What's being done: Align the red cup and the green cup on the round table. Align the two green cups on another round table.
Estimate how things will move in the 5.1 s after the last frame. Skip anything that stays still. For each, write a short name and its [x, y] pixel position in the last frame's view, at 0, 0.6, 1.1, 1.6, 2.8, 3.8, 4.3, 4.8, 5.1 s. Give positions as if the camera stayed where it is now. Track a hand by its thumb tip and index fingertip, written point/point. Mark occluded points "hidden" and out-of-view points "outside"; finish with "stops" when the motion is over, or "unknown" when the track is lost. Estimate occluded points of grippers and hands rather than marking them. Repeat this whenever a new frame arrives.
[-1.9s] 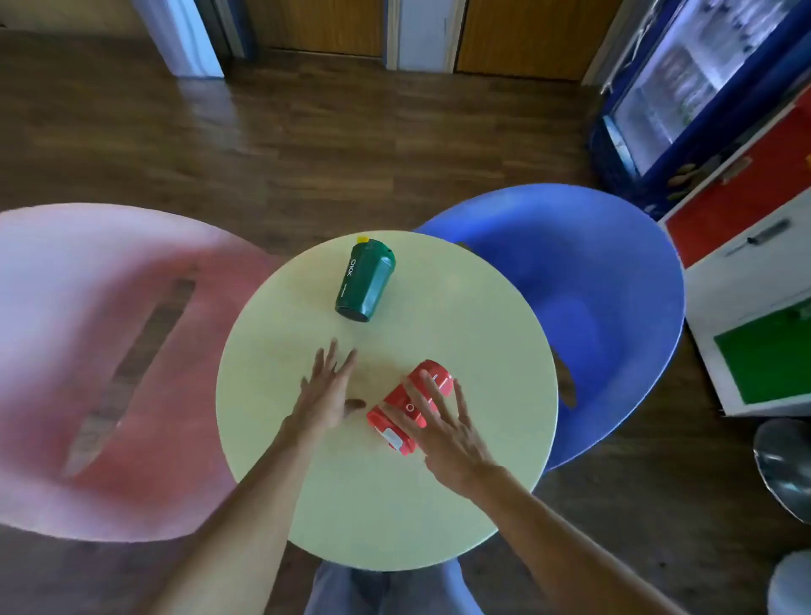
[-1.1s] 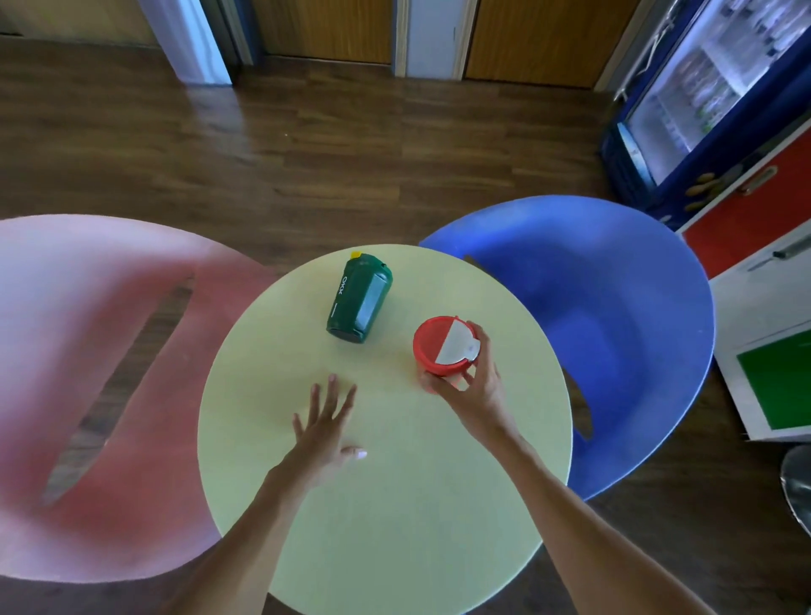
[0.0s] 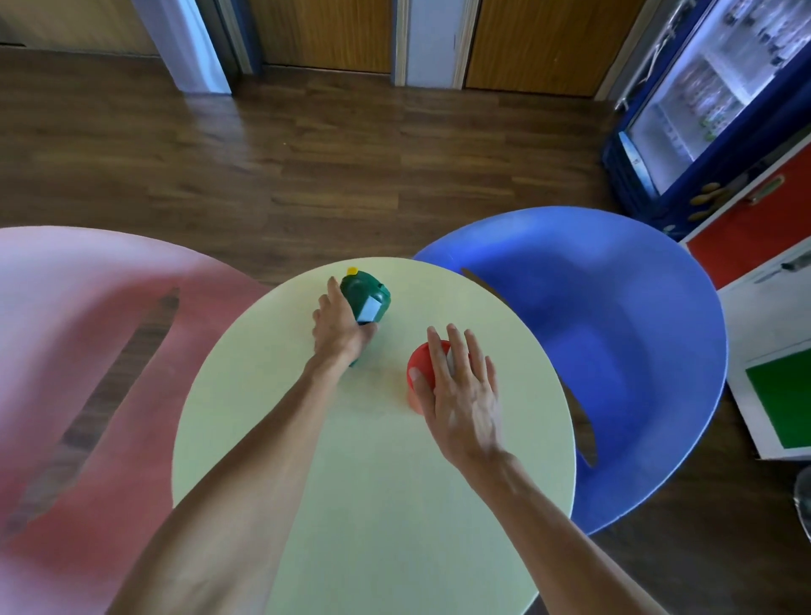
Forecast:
red cup with white lid flap: [430, 377] [430, 377] [435, 374] [422, 373] [418, 393] hidden hidden hidden hidden
green cup with yellow lid flap: [360, 308] [340, 362] [346, 360] [366, 372] [348, 389] hidden hidden hidden hidden
left hand: [376, 323]/[331, 279] [369, 393]/[302, 342] [374, 385]/[320, 317] [376, 403]/[355, 323] [282, 536]/[248, 481] unknown
right hand: [419, 368]/[436, 334] [418, 368]/[437, 328] [410, 399]/[459, 338] [405, 397]/[439, 328] [365, 511]/[373, 473] unknown

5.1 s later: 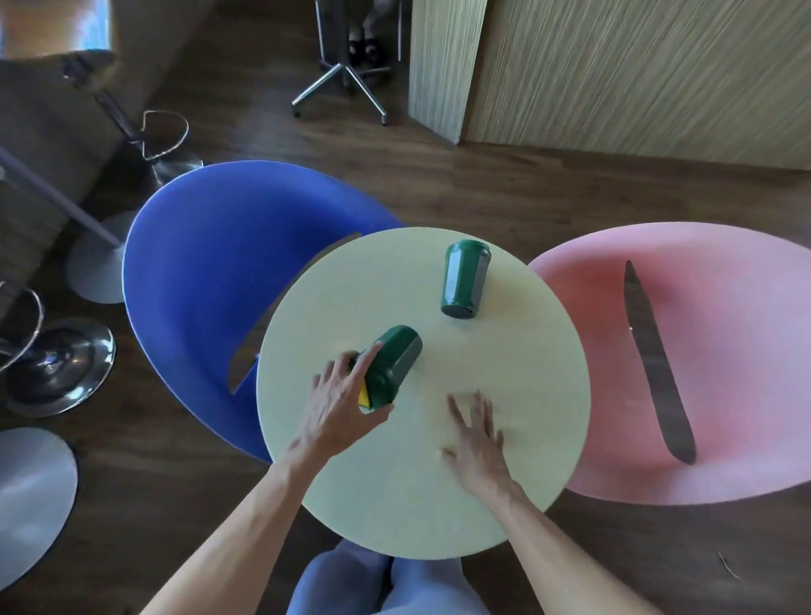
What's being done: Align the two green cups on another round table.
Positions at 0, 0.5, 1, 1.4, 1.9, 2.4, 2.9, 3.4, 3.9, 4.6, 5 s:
green cup with yellow lid flap: [388, 365] [404, 318] [404, 317] [406, 317] [405, 318] [403, 321] [412, 316] [410, 316] [411, 317] [403, 316] [403, 316]
green cup with yellow lid flap: [465, 279] [465, 279] [464, 278] [476, 289] [475, 326] [472, 325] [459, 324] stops
left hand: [391, 407]/[376, 343] [422, 331]/[407, 279] [422, 330]/[407, 279] [423, 332]/[408, 281] [424, 335]/[407, 280] [402, 350]/[415, 282] [422, 341]/[416, 278] [421, 341]/[416, 277] [415, 344]/[414, 278] [443, 436]/[446, 402] [579, 606]/[588, 581]
right hand: [442, 446]/[454, 391] [438, 433]/[455, 394] [454, 265]/[478, 279] [461, 291]/[486, 281] [452, 353]/[484, 310] [480, 356]/[469, 279] [448, 347]/[476, 285] [448, 345]/[473, 278] [449, 347]/[466, 280] [493, 442]/[524, 410] outside/[635, 612]

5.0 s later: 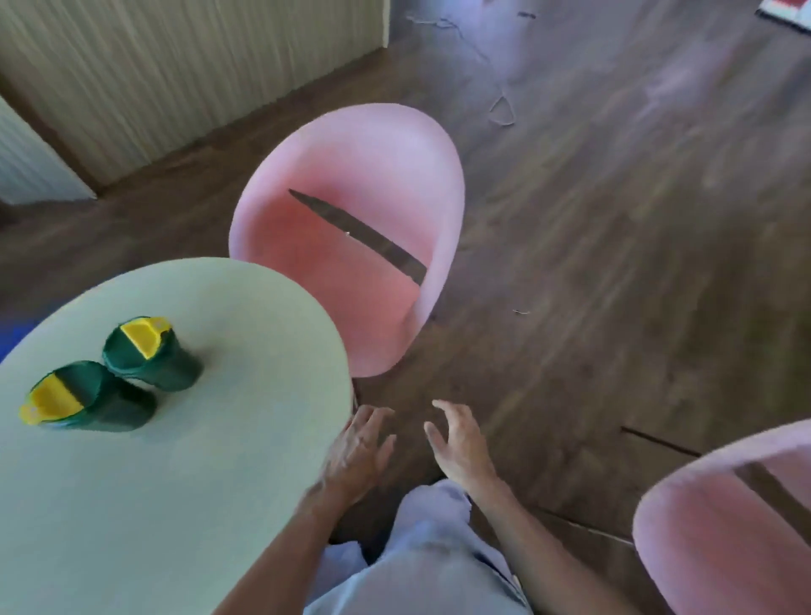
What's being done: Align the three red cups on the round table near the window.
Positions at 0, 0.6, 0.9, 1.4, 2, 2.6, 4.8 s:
left hand: [393, 438]/[391, 418] [574, 335]/[570, 317] [573, 263]/[570, 250] [519, 154]/[512, 147] [424, 81]/[412, 86] [274, 90]/[264, 102] unknown
right hand: [425, 421]/[433, 402] [588, 338]/[590, 327] [590, 273]/[590, 266] [538, 154]/[536, 153] [438, 73]/[429, 75] [273, 69]/[263, 76] unknown

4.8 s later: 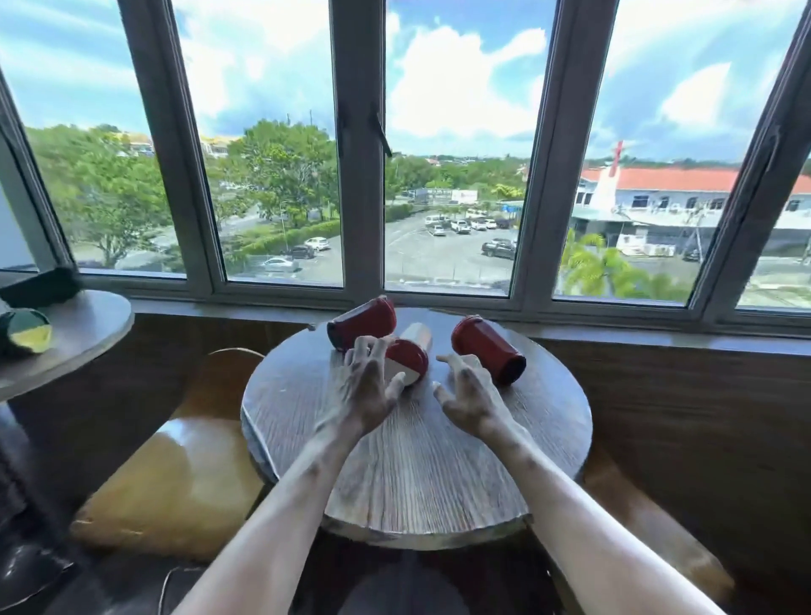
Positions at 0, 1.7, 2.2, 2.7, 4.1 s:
red cup with white lid flap: [488, 349] hidden hidden [461, 320] [436, 308]
red cup with white lid flap: [362, 323] [369, 311] [370, 312] [371, 313] [383, 306]

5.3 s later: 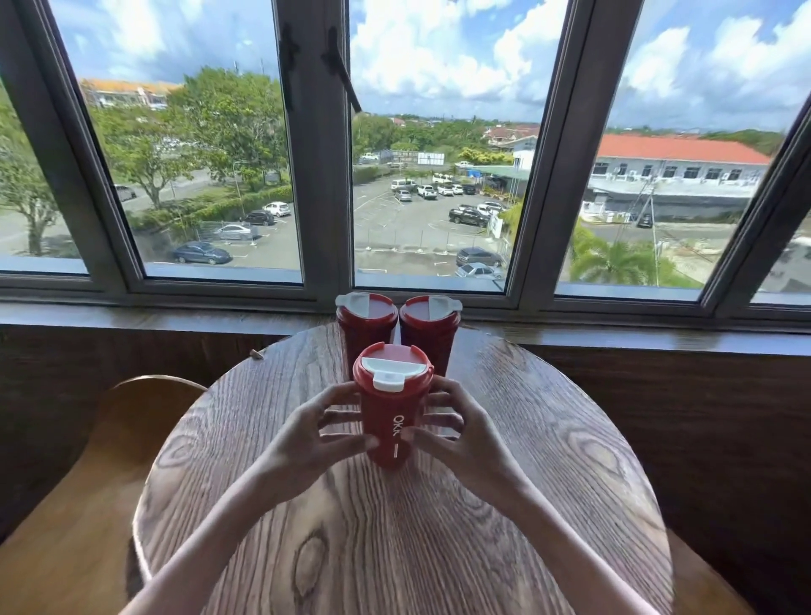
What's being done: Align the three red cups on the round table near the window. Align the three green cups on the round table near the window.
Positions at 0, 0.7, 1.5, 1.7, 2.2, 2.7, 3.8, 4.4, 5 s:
red cup with white lid flap: [392, 406] [398, 379] [399, 377] [399, 377] hidden hidden hidden hidden hidden
left hand: [376, 448]/[370, 395] [386, 407]/[381, 367] [244, 415]/[228, 384] [37, 487]/[16, 457] outside outside outside outside outside
right hand: [401, 436]/[419, 383] [407, 395]/[422, 358] [276, 435]/[275, 417] [88, 481]/[92, 452] outside outside outside outside outside

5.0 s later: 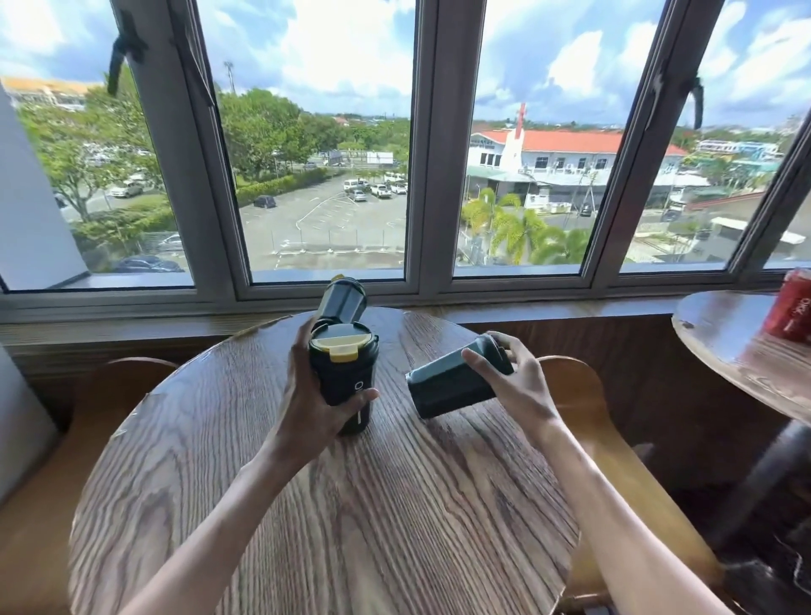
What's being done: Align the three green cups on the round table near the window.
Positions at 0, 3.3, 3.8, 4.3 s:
green cup with yellow lid flap: [459, 378] hidden [373, 311] [372, 308]
green cup with yellow lid flap: [341, 301] [311, 316] stops
left hand: [377, 394]/[318, 315] [315, 325]/[313, 275] [320, 322]/[311, 260] [299, 338]/[271, 294]

